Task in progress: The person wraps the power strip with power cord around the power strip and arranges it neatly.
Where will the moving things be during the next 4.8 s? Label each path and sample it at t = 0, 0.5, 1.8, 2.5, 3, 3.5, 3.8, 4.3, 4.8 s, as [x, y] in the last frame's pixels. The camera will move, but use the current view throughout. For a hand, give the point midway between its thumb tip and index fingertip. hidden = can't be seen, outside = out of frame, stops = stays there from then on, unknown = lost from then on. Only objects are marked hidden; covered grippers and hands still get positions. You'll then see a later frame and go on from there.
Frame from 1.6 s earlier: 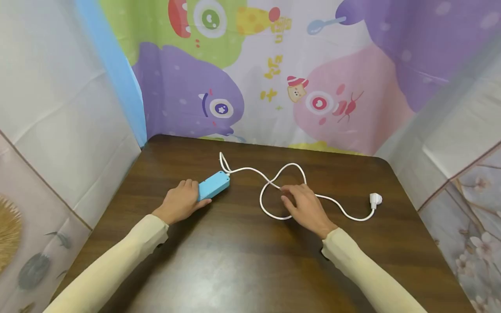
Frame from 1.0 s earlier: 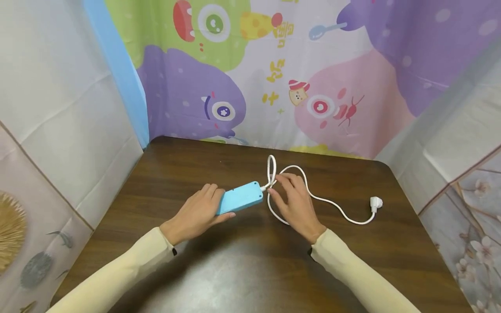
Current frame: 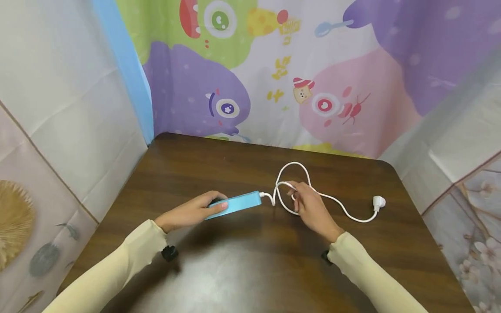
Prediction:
blue power strip with white cord: [232, 205] [239, 198] [244, 238] [241, 204] [239, 195] [239, 201] [238, 202] [246, 231] [246, 237]
left hand: [226, 201] [233, 195] [235, 240] [240, 203] [237, 196] [236, 194] [235, 196] [244, 223] [247, 231]
right hand: [290, 186] [273, 195] [261, 224] [257, 195] [261, 197] [261, 203] [260, 211] [264, 223] [260, 216]

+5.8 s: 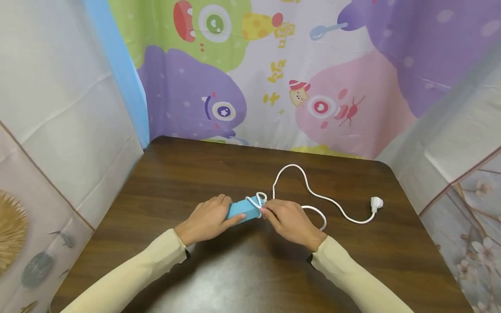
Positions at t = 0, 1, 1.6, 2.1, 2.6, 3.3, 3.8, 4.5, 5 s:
blue power strip with white cord: [240, 210] [237, 201] [243, 217] [248, 255] [245, 249] [236, 221] [235, 205] [235, 201] [240, 218]
left hand: [235, 211] [234, 197] [242, 212] [247, 249] [243, 245] [237, 217] [232, 205] [233, 198] [238, 212]
right hand: [260, 211] [260, 211] [260, 222] [259, 230] [255, 229] [255, 216] [258, 214] [257, 214] [253, 226]

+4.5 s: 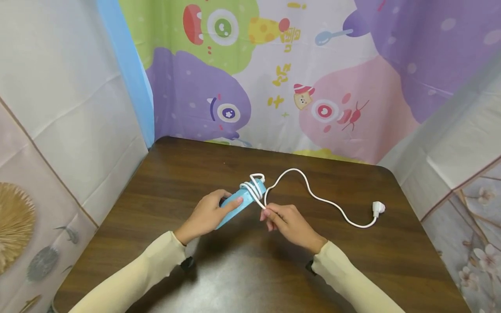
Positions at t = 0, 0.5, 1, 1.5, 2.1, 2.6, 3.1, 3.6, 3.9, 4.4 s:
blue power strip with white cord: [239, 202] [243, 218] [244, 251] [247, 253] [244, 228] [241, 203] [234, 191] [243, 201] [247, 215] [251, 241]
left hand: [237, 198] [241, 212] [243, 244] [244, 249] [243, 227] [236, 204] [232, 189] [241, 195] [246, 210] [249, 237]
right hand: [260, 214] [256, 227] [256, 235] [256, 229] [256, 215] [257, 208] [263, 212] [262, 214] [264, 218] [259, 232]

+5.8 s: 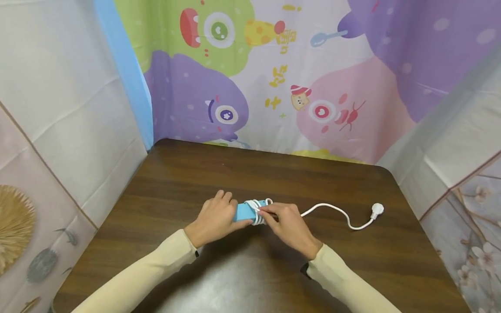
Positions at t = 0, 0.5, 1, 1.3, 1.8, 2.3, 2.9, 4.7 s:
blue power strip with white cord: [243, 212] [241, 198] [246, 202] [248, 205] [249, 237] [250, 244] [247, 227] [256, 228]
left hand: [239, 213] [238, 198] [243, 198] [245, 201] [247, 231] [247, 242] [248, 224] [253, 222]
right hand: [256, 209] [259, 210] [257, 213] [256, 216] [259, 227] [253, 227] [254, 216] [259, 225]

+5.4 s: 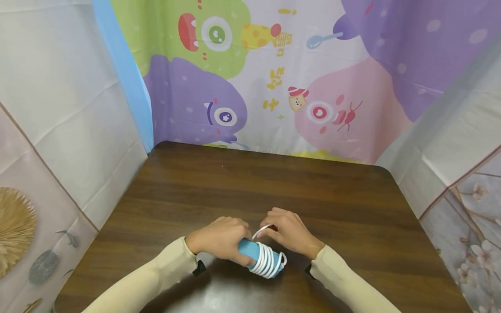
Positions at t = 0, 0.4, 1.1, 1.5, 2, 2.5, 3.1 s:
blue power strip with white cord: [253, 254] [249, 232] [250, 208] [254, 205] [253, 204] [255, 217] [256, 237]
left hand: [248, 250] [248, 231] [245, 204] [246, 199] [246, 199] [250, 211] [255, 234]
right hand: [256, 230] [253, 222] [257, 210] [259, 212] [258, 215] [256, 215] [259, 219]

